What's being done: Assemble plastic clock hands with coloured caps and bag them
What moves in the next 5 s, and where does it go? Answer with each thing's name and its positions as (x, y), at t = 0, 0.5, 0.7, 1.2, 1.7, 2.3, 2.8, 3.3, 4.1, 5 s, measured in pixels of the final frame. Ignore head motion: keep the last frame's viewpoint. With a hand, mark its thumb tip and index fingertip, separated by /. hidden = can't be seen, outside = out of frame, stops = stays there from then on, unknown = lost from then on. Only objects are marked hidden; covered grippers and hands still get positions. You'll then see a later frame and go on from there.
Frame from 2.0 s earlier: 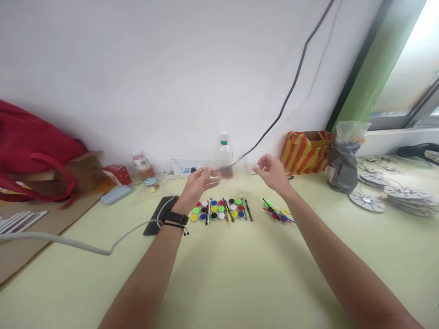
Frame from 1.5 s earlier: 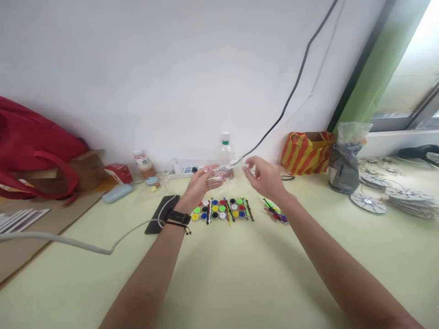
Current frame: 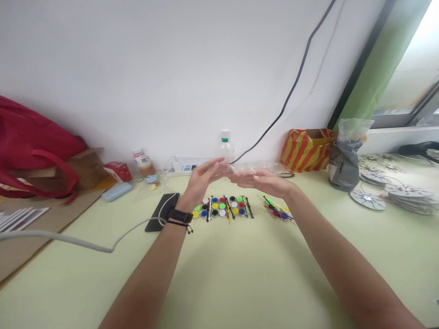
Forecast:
clear plastic bag: (235, 172) (237, 177) (239, 177) (229, 197) (230, 205) (228, 199) (227, 198) (228, 195) (226, 198) (226, 206)
green and black capped clock hands: (272, 204) (272, 204) (272, 204) (272, 204) (272, 204) (272, 204) (271, 196) (262, 162) (238, 188) (226, 211)
left hand: (221, 164)/(227, 160) (227, 168)/(238, 168) (224, 167)/(236, 166) (231, 189)/(243, 180) (240, 210)/(254, 191) (222, 178)/(238, 181) (220, 178)/(237, 181) (218, 175)/(237, 181) (227, 185)/(243, 178) (232, 191)/(242, 188)
right hand: (253, 180)/(236, 175) (252, 190)/(234, 182) (257, 185)/(232, 174) (252, 218)/(228, 202) (251, 207)/(234, 200) (263, 200)/(260, 194) (265, 189)/(266, 187) (269, 152)/(272, 151) (237, 174)/(242, 177) (271, 207)/(269, 203)

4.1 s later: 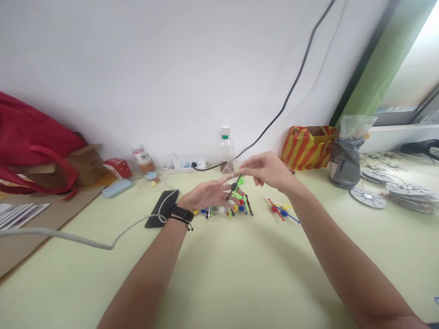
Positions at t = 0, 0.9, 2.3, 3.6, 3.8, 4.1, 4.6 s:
clear plastic bag: (226, 195) (225, 202) (228, 199) (232, 188) (225, 170) (227, 180) (232, 187)
green and black capped clock hands: (237, 185) (226, 208) (229, 204) (233, 189) (224, 178) (229, 187) (234, 192)
red and white capped clock hands: (275, 209) (276, 208) (232, 179) (227, 189) (226, 181) (224, 187) (225, 190)
blue and yellow capped clock hands: (285, 212) (285, 212) (285, 212) (285, 212) (285, 212) (278, 206) (270, 194)
left hand: (227, 181)/(243, 174) (231, 188)/(241, 185) (228, 180)/(244, 187) (241, 195)/(242, 183) (236, 184)/(237, 178) (237, 195)/(237, 180) (237, 199)/(238, 189)
right hand: (237, 171)/(241, 174) (271, 204)/(269, 200) (240, 173)/(243, 174) (243, 167)/(242, 167) (263, 180)/(265, 176) (288, 215)/(282, 206) (275, 202)/(278, 199)

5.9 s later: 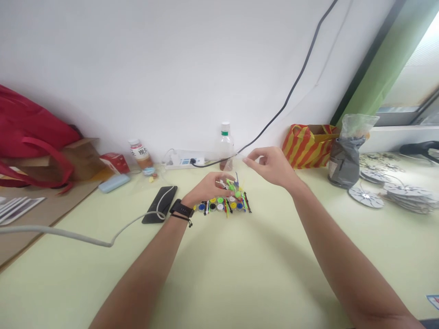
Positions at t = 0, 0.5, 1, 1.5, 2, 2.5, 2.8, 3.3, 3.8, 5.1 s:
clear plastic bag: (231, 184) (233, 187) (237, 191) (235, 187) (239, 183) (231, 198) (235, 183) (232, 185) (230, 183) (232, 181)
green and black capped clock hands: (232, 187) (233, 190) (238, 196) (233, 196) (239, 191) (231, 208) (235, 194) (233, 194) (228, 191) (232, 189)
red and white capped clock hands: (225, 186) (228, 190) (233, 201) (229, 202) (227, 206) (224, 210) (231, 200) (233, 199) (226, 197) (231, 195)
blue and yellow capped clock hands: (237, 186) (238, 187) (241, 193) (237, 192) (246, 189) (231, 200) (237, 188) (233, 189) (229, 187) (232, 185)
left hand: (237, 195)/(237, 182) (237, 198)/(241, 181) (236, 179)/(237, 177) (233, 168)/(232, 166) (241, 181)/(237, 174) (241, 187)/(235, 180) (235, 176)/(231, 174) (235, 179)/(229, 173) (224, 169)/(224, 165) (224, 171)/(222, 167)
right hand: (244, 160)/(249, 167) (247, 170)/(245, 173) (249, 178)/(246, 181) (242, 176)/(238, 162) (240, 176)/(237, 167) (241, 175)/(240, 168) (242, 169)/(240, 160) (237, 177)/(239, 175) (241, 171)/(241, 169) (239, 167)/(238, 163)

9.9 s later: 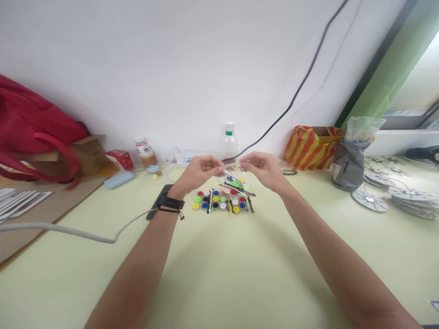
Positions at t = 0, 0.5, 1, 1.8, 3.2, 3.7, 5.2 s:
clear plastic bag: (236, 180) (241, 173) (238, 179) (238, 181) (270, 175) (288, 193) (307, 184)
green and black capped clock hands: (236, 187) (242, 180) (238, 185) (238, 188) (269, 179) (290, 194) hidden
red and white capped clock hands: (234, 192) (241, 185) (235, 191) (237, 194) (266, 180) hidden hidden
blue and yellow capped clock hands: (236, 179) (239, 174) (239, 179) (241, 181) (271, 173) (289, 193) (305, 186)
left hand: (226, 169)/(224, 169) (232, 170)/(228, 167) (233, 170)/(233, 168) (224, 164)/(223, 166) (220, 162)/(216, 169) (227, 181)/(224, 184) (235, 219)/(241, 209)
right hand: (241, 165)/(240, 164) (246, 161)/(244, 164) (243, 165)/(244, 172) (245, 166)/(247, 173) (277, 167)/(282, 173) (278, 186)/(288, 189) (254, 205)/(247, 200)

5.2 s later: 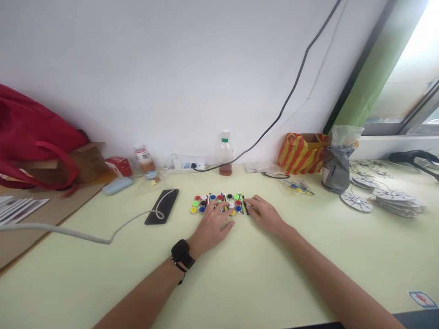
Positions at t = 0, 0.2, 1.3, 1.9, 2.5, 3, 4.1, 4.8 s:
yellow cap: (233, 213) (235, 222) (239, 228) (235, 221) (233, 216) (232, 213) (234, 220) (236, 216)
yellow clock hand: (243, 205) (243, 205) (243, 202) (257, 197) (260, 205) (246, 210) (240, 217) (236, 222)
left hand: (232, 222)/(237, 212) (234, 224)/(238, 223) (241, 232)/(244, 229) (239, 225)/(240, 220) (237, 221)/(237, 215) (240, 226)/(236, 210) (238, 223)/(237, 220) (236, 218)/(235, 211)
right hand: (250, 208)/(243, 203) (249, 208)/(242, 204) (242, 201)/(241, 203) (255, 196)/(254, 199) (258, 194)/(258, 202) (244, 212)/(244, 212) (241, 215)/(241, 212) (246, 210)/(240, 207)

